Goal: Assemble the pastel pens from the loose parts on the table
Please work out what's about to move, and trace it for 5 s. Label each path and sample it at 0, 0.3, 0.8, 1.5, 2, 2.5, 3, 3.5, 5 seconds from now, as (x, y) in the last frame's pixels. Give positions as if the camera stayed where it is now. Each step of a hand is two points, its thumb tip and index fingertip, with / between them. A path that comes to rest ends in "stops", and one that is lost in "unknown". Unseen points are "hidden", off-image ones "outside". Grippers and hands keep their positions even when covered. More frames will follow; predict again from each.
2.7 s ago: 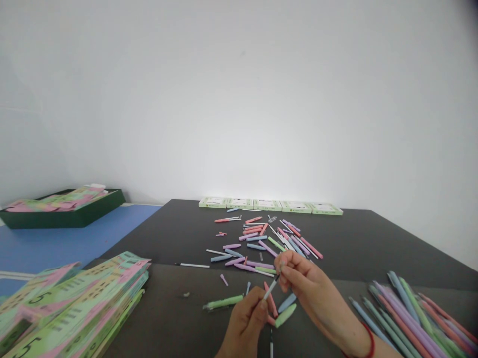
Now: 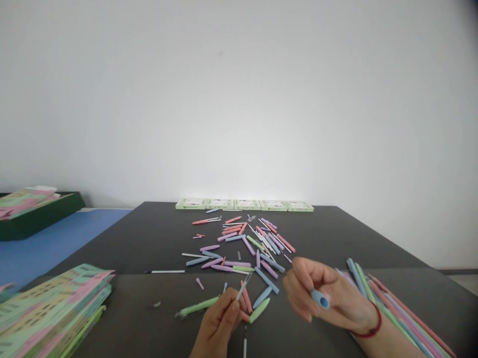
blue tapered pen front barrel: (319, 298) (326, 311) (289, 271) (281, 273) (264, 302) (262, 310) (258, 318) hidden (268, 332)
left hand: (242, 302)/(246, 322) (243, 303)/(249, 322) (245, 303)/(251, 322) (241, 299)/(243, 317) (244, 310)/(248, 320) (243, 322)/(247, 324) (250, 330)/(249, 331) (249, 335)/(247, 335) (260, 346)/outside
right hand: (321, 299)/(313, 294) (327, 307)/(317, 302) (283, 277)/(284, 276) (278, 276)/(276, 276) (268, 306)/(262, 308) (261, 312)/(262, 323) (261, 319)/(260, 328) unknown

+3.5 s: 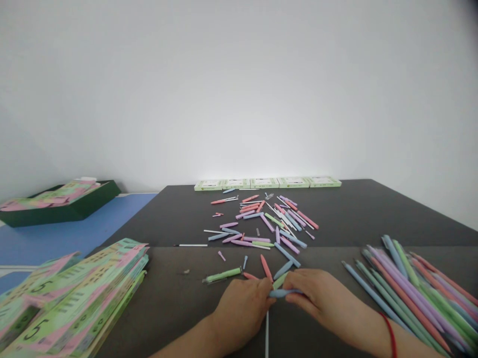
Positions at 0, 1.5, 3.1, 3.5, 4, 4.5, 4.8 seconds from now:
white ink refill: hidden hidden (275, 295) (279, 285) (279, 276) (309, 235) (301, 232)
blue pen rear barrel with clip: hidden (246, 329) (255, 300) (243, 283) (230, 251) (227, 256) (227, 256)
left hand: (269, 301)/(268, 300) (281, 312)/(285, 336) (261, 307)/(270, 298) (238, 287)/(249, 282) (234, 253)/(235, 255) (249, 297)/(266, 291) (257, 294)/(271, 291)

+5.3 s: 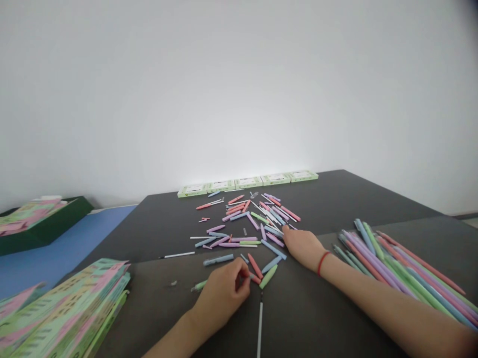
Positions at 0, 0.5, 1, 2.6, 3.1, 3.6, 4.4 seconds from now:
white ink refill: (272, 239) (251, 257) (251, 268) (269, 263) (266, 276) (269, 264) (274, 271)
blue pen rear barrel: (277, 233) (256, 263) (241, 263) (234, 283) stops
left hand: (247, 281)/(250, 282) (241, 270)/(240, 263) (242, 255)/(248, 262) (282, 309)/(284, 309) unknown
right hand: (285, 237)/(285, 238) (262, 272)/(266, 283) (258, 278)/(262, 290) (269, 276)/(259, 290) (269, 279)/(257, 304) (265, 268)/(263, 289) (270, 266)/(256, 287)

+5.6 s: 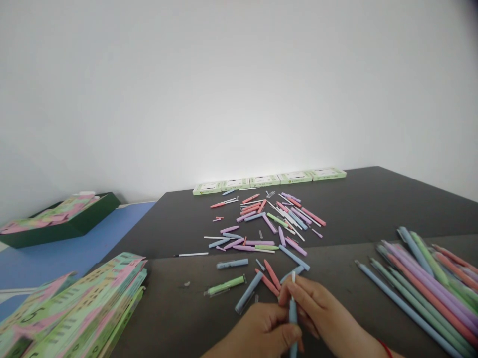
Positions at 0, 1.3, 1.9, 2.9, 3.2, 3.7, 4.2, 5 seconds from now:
white ink refill: (294, 286) (298, 278) (289, 300) hidden hidden (300, 258) (297, 258) (290, 269)
blue tapered pen front barrel: (294, 322) (295, 306) hidden hidden hidden (295, 293) (315, 306) (327, 336)
blue pen rear barrel: (249, 292) (240, 269) (238, 271) (238, 271) (238, 271) (238, 271) (238, 271) (283, 287)
left hand: (307, 330)/(299, 350) (237, 277)/(240, 281) (255, 226)/(259, 224) (266, 210)/(266, 206) (270, 200)/(268, 195) (274, 205)/(275, 203) (222, 288)/(226, 291) (280, 302)/(277, 300)
right hand: (284, 279)/(282, 306) (289, 284)/(291, 304) (284, 304)/(287, 317) (272, 310)/(286, 320) (273, 311)/(284, 318) (293, 259)/(292, 281) (293, 260)/(299, 286) (283, 272)/(280, 285)

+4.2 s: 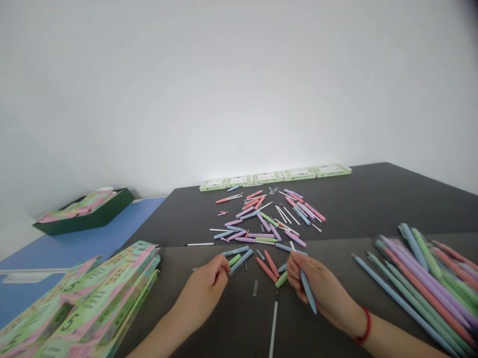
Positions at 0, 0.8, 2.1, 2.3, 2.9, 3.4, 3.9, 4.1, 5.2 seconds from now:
white ink refill: (294, 250) (286, 259) (284, 272) (283, 274) (293, 268) (301, 259) (298, 273) (298, 276) (296, 284)
blue tapered pen front barrel: (308, 292) (316, 316) hidden hidden hidden hidden hidden hidden hidden
blue pen rear barrel: (240, 262) (279, 274) (281, 290) (280, 291) (280, 275) (287, 267) (283, 274) (284, 283) (281, 295)
small blue pen clicker: (221, 281) (221, 281) (221, 281) (221, 281) (221, 281) hidden hidden hidden (267, 281)
left hand: (225, 274)/(229, 277) (275, 287)/(273, 286) (262, 256)/(264, 262) (263, 252)/(262, 260) (242, 246)/(243, 252) (222, 280)/(221, 284) (250, 289)/(247, 285) (222, 282)/(222, 281) (267, 285)/(268, 288)
right hand: (290, 251)/(295, 275) (279, 260)/(277, 273) (273, 278)/(275, 292) (272, 279)/(276, 295) (278, 274)/(277, 285) (284, 262)/(280, 273) (279, 277)/(273, 279) (281, 284)/(270, 279) (275, 292)/(265, 289)

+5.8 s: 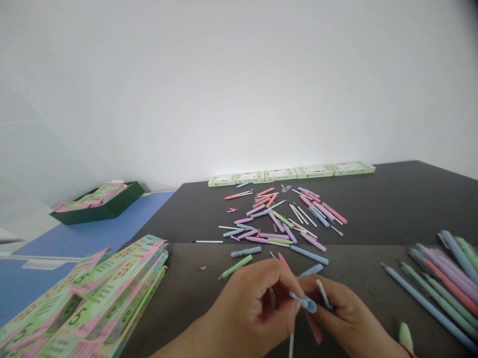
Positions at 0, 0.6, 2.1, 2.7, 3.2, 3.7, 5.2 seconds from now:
white ink refill: (323, 292) (319, 266) (311, 285) (301, 283) (304, 292) (290, 288) hidden
blue pen rear barrel: (308, 304) (300, 274) (292, 279) (284, 280) (292, 290) (269, 286) hidden
small blue pen clicker: (297, 298) (270, 270) hidden hidden hidden hidden hidden
blue pen barrel piece: (311, 271) (311, 271) (311, 271) (311, 271) (311, 271) (317, 266) (363, 284)
left hand: (295, 302)/(301, 305) (269, 274)/(281, 283) (292, 284)/(297, 282) (282, 283)/(293, 279) (291, 296)/(304, 283) (288, 283)/(284, 287) (308, 313)/(329, 312)
right hand: (295, 303)/(286, 300) (297, 269)/(287, 276) (294, 295)/(296, 298) (305, 287)/(289, 270) (314, 298)/(294, 256) (303, 292)/(304, 302) (322, 322)/(284, 256)

